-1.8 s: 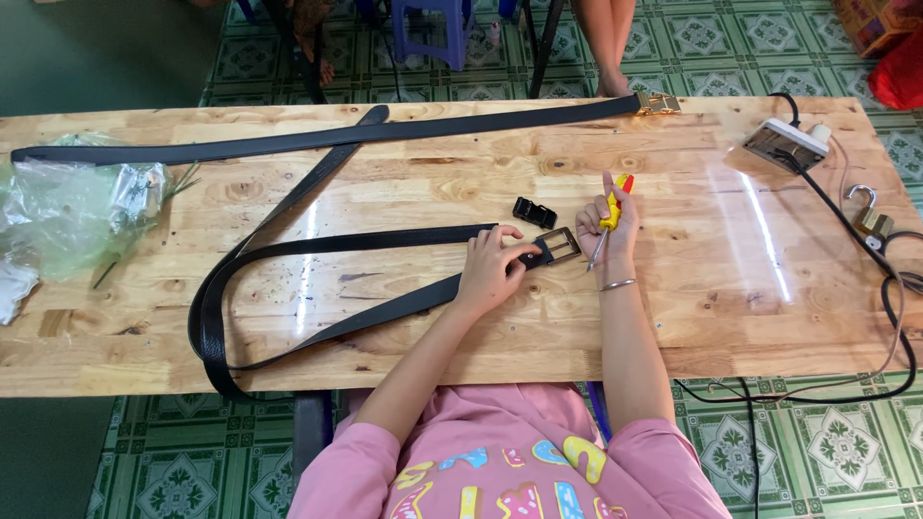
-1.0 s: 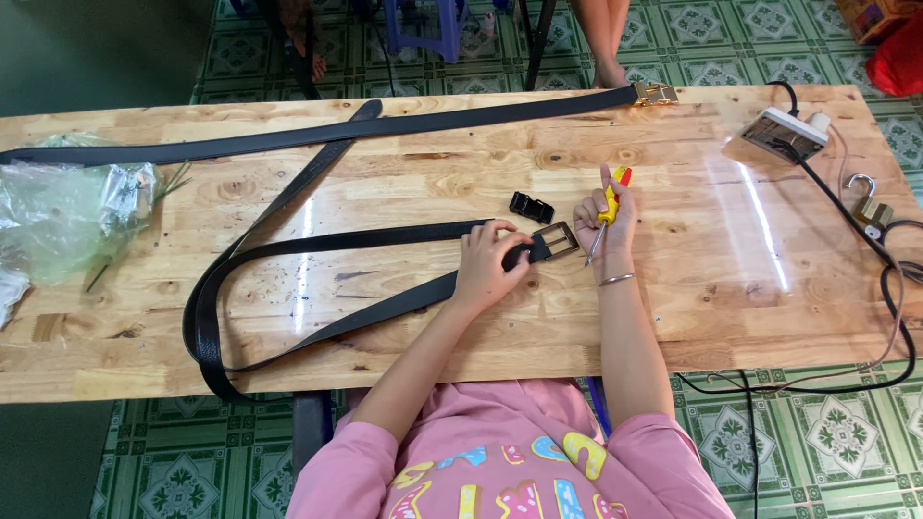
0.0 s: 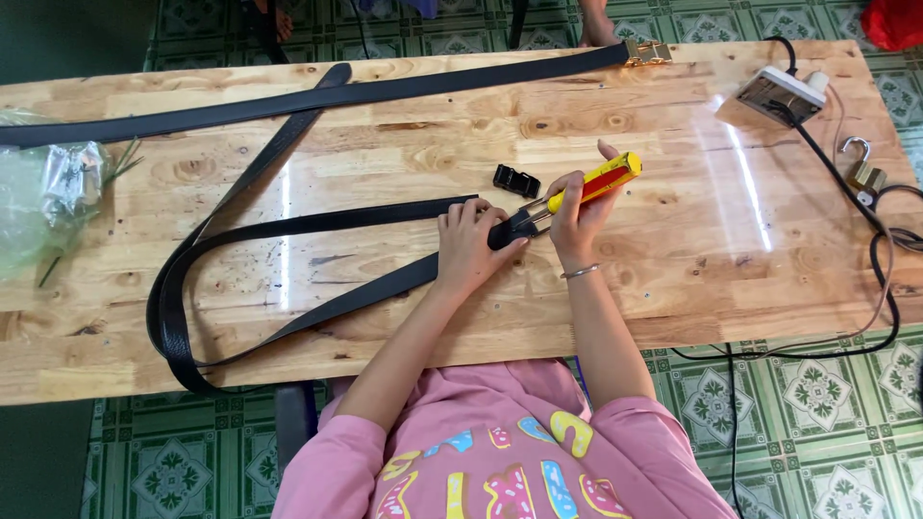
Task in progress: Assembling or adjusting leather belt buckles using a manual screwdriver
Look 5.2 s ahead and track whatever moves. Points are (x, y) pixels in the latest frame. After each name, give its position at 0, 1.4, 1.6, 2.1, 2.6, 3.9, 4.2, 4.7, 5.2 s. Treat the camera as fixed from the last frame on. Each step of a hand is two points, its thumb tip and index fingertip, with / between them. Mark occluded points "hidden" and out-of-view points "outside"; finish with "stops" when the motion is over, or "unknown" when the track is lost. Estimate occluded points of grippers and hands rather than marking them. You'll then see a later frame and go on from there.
yellow and red screwdriver: (580, 189) (555, 177) (544, 180) (539, 182) (546, 199) (544, 209) (545, 199) (547, 204) (544, 210)
black leather belt with silver buckle: (375, 290) (376, 289) (378, 291) (368, 268) (368, 268) (381, 286) stops
left hand: (523, 243)/(503, 222) (523, 243)/(504, 222) (525, 273)/(511, 246) outside (479, 518)/(593, 516) (511, 232)/(509, 226) stops
right hand: (578, 176)/(605, 154) (541, 182)/(559, 143) (528, 165)/(570, 143) (530, 190)/(578, 146) (554, 189)/(572, 176) (534, 191)/(560, 171) (551, 186)/(563, 164) (543, 187)/(572, 174) (531, 198)/(572, 181)

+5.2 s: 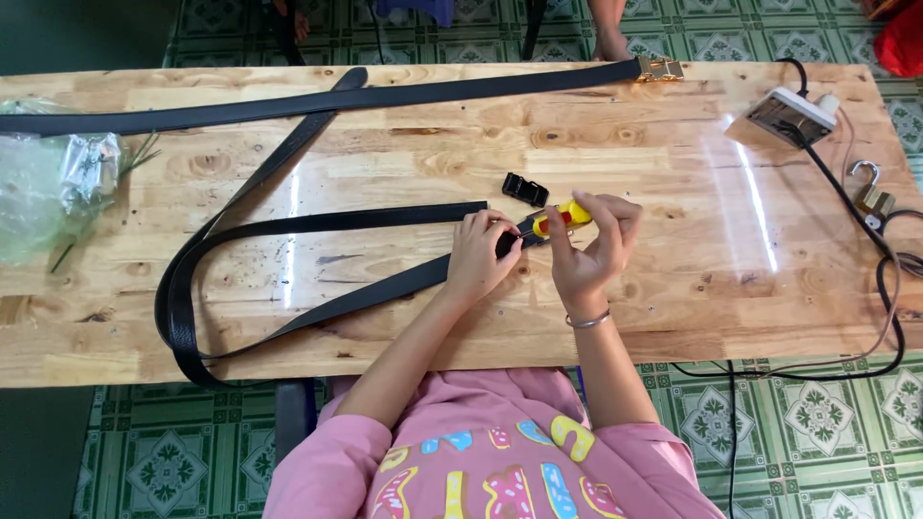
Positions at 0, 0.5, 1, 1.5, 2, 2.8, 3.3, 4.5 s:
right hand: (543, 208)/(584, 193) (548, 213)/(565, 200) (565, 208)/(602, 186) (573, 201)/(586, 185) (573, 200)/(580, 184) (550, 205)/(583, 170) (569, 199)/(584, 170) (566, 200)/(594, 164)

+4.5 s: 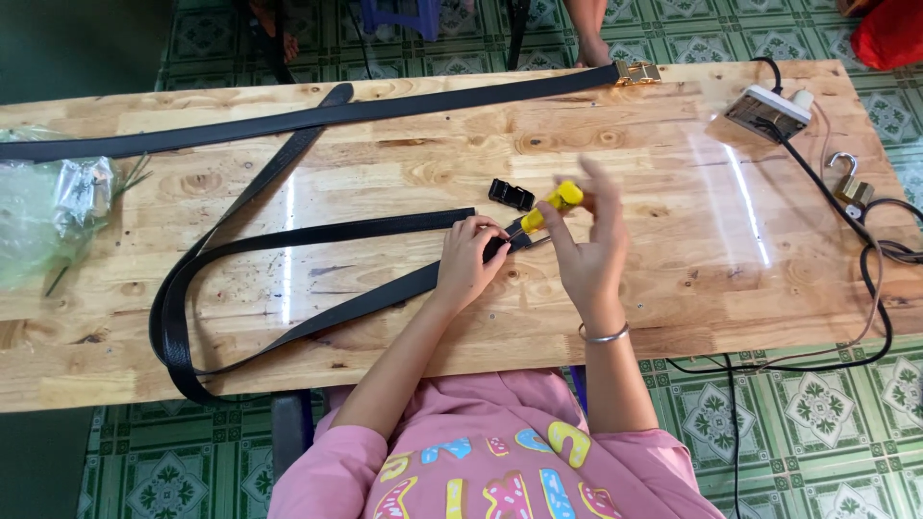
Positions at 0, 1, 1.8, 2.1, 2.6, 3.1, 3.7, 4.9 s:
yellow and red screwdriver: (545, 211) (535, 209) (532, 214) (533, 211) (539, 211) (534, 206) (534, 209) (573, 210)
right hand: (543, 202)/(567, 165) (530, 200)/(550, 181) (532, 202)/(539, 181) (541, 201)/(552, 174) (545, 193)/(563, 172) (536, 201)/(552, 172) (526, 202)/(544, 178) (561, 215)/(583, 182)

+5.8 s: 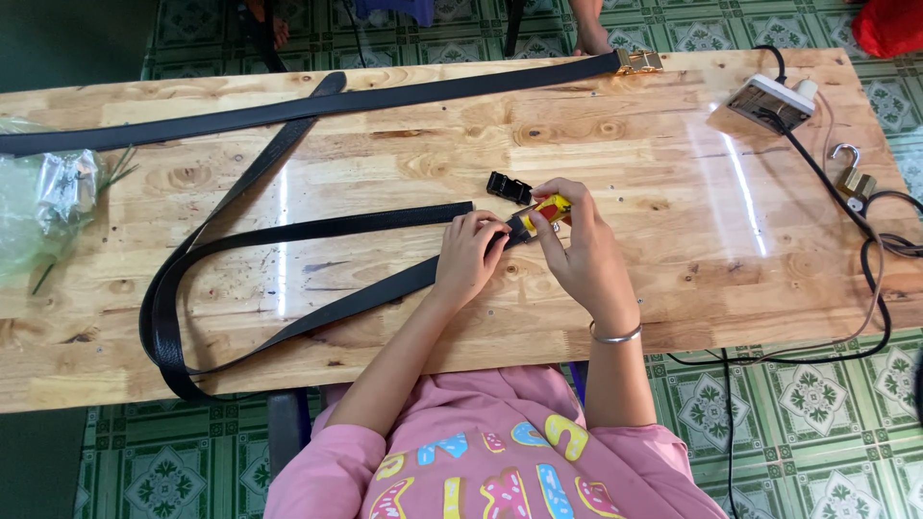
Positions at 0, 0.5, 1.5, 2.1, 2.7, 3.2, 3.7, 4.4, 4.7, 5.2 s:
yellow and red screwdriver: hidden hidden hidden hidden hidden (703, 205) (776, 166) (609, 184) (606, 181) (614, 195)
black leather belt with silver buckle: (374, 294) (375, 294) (375, 294) (376, 297) (376, 298) (381, 293) (381, 293) (395, 294) stops
left hand: (507, 239)/(503, 232) (508, 238)/(499, 236) (511, 234)/(502, 235) (507, 237)/(507, 236) (498, 229)/(493, 229) (489, 212)/(491, 212) (515, 182)/(506, 188) (516, 251)/(498, 230) (518, 251)/(501, 229) (519, 248)/(506, 224)
right hand: (532, 215)/(544, 191) (530, 216)/(539, 193) (538, 212)/(552, 182) (547, 210)/(560, 180) (546, 210)/(560, 180) (630, 190)/(652, 158) (632, 188)/(668, 157) (579, 206)/(592, 190) (580, 204)/(592, 186) (562, 207)/(568, 173)

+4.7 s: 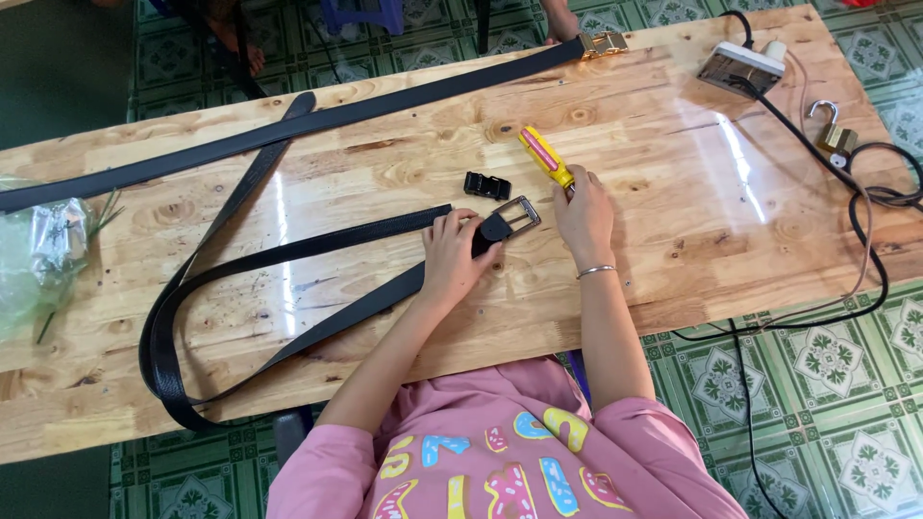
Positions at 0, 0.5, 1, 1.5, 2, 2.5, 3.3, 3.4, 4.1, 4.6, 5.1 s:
right hand: (557, 190)/(567, 171) (537, 195)/(539, 161) (503, 234)/(502, 207) (499, 224)/(501, 213) (499, 223)/(502, 213) (499, 222)/(503, 213) (514, 192)/(509, 183) (505, 184)/(502, 178) (490, 196)/(490, 189) (497, 204)/(499, 194) (494, 232)/(494, 227)

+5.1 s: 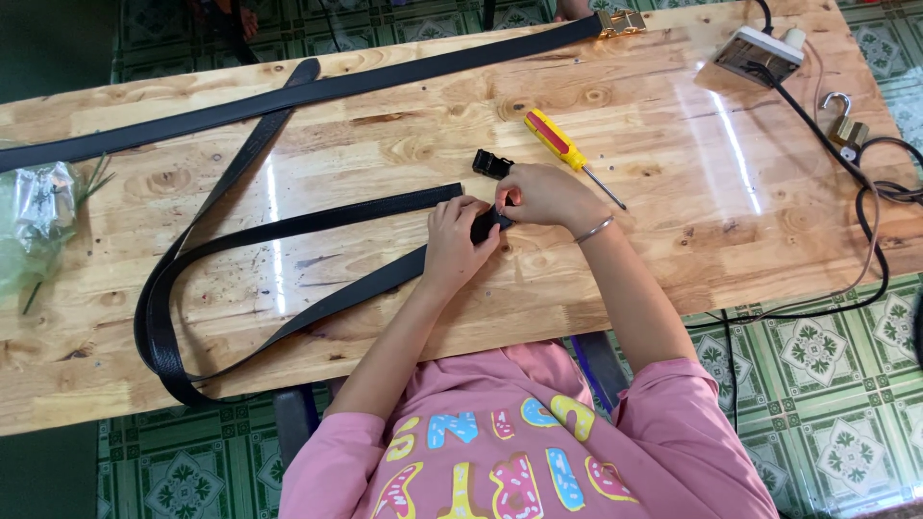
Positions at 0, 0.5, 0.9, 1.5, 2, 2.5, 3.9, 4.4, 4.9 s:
right hand: (504, 215)/(503, 210) (503, 215)/(505, 214) (503, 207)/(504, 207) (497, 232)/(499, 216) (506, 222)/(503, 216) (501, 226)/(500, 222) (502, 217)/(506, 210) (545, 164)/(564, 132) (551, 173)/(562, 159)

